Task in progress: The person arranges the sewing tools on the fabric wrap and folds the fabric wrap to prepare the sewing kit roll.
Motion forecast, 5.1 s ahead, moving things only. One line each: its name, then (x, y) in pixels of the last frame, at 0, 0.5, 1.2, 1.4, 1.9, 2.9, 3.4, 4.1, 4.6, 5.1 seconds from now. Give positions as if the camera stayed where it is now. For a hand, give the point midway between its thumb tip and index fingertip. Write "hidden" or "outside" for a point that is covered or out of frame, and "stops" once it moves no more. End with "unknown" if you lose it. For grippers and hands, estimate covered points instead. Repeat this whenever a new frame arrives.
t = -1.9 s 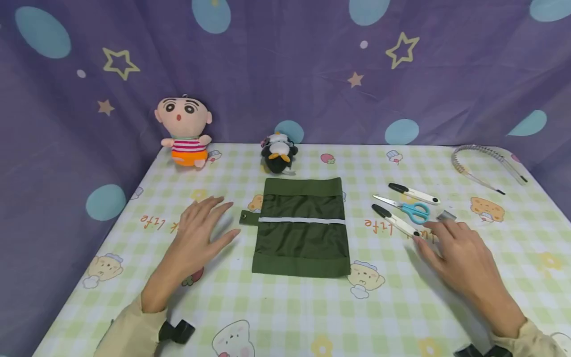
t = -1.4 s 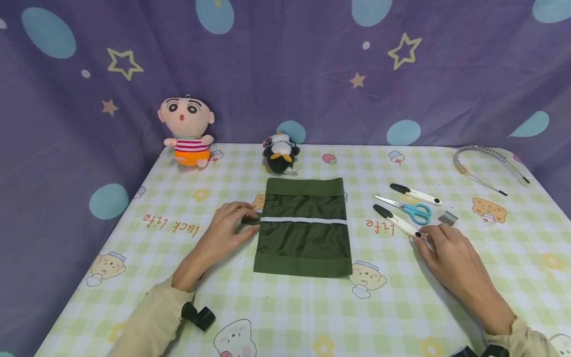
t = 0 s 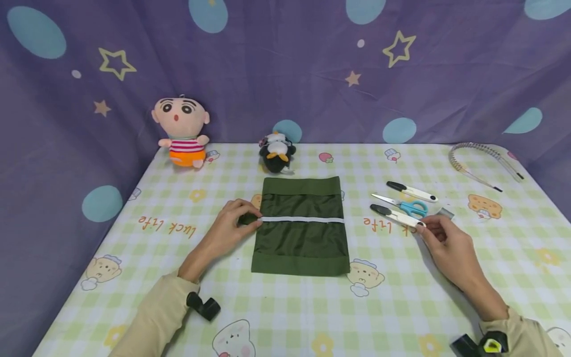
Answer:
white thread snips with black cap: (397, 215) (396, 211) (392, 205) (389, 203) (374, 198) (339, 197) (329, 197) (317, 197) (311, 198) (305, 203)
right hand: (414, 224) (414, 216) (413, 202) (411, 199) (394, 190) (355, 185) (343, 182) (325, 178) (313, 177) (304, 183)

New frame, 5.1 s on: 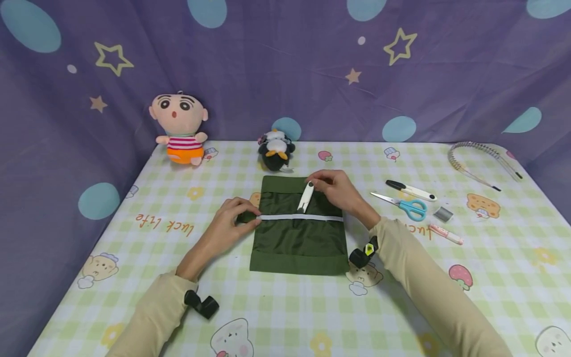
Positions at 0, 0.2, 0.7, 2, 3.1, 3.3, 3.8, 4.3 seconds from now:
white thread snips with black cap: (304, 201) (302, 206) (299, 213) (297, 224) stops
right hand: (303, 181) (299, 184) (294, 191) (288, 200) (293, 198) (300, 195) (329, 189) (362, 185)

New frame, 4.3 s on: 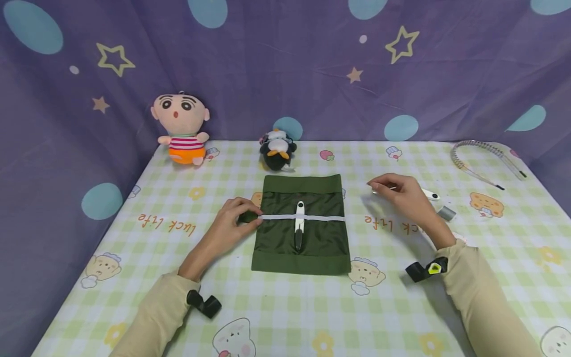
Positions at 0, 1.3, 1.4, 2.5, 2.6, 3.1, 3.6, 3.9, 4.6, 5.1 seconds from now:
white thread snips with black cap: (418, 190) (418, 190) (412, 189) (411, 188) (411, 188) (411, 187) (410, 182) (408, 179) (404, 178) (392, 177)
right hand: (364, 184) (429, 188) (428, 190) (426, 195) (426, 196) (427, 193) (430, 182) (428, 178) (424, 171) (412, 169)

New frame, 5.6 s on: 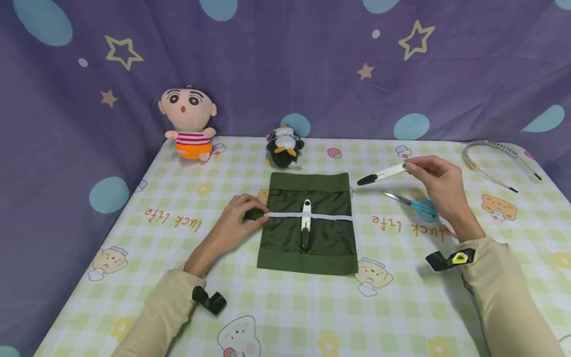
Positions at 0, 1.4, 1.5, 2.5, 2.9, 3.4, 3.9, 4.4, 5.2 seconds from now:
white thread snips with black cap: (382, 175) (327, 184) (323, 185) (306, 190) (303, 193) (299, 194) (297, 198) (295, 201) (292, 209)
right hand: (400, 164) (339, 168) (335, 168) (311, 170) (305, 172) (299, 174) (295, 178) (292, 182) (287, 187)

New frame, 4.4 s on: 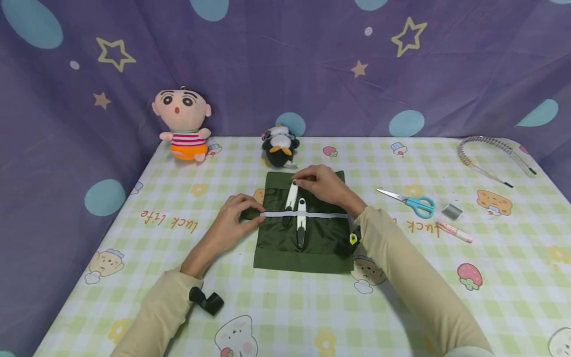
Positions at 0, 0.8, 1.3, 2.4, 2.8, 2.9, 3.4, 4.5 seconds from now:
white thread snips with black cap: (291, 200) (288, 208) (288, 211) (288, 219) (287, 223) stops
right hand: (287, 181) (282, 186) (282, 190) (280, 199) (279, 202) (279, 202) (279, 204) (292, 193)

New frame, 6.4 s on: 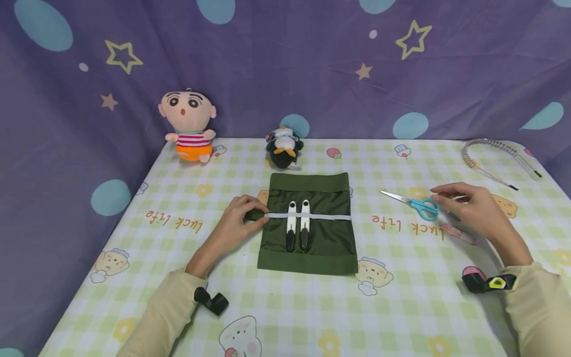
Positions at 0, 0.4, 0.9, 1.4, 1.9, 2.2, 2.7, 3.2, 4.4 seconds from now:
blue-handled scissors: (414, 203) (414, 203) (414, 204) (413, 203) (413, 202) (413, 200) (418, 192) (418, 185) (380, 180)
right hand: (425, 195) (427, 200) (425, 204) (425, 204) (426, 201) (427, 199) (427, 194) (430, 180) (390, 164)

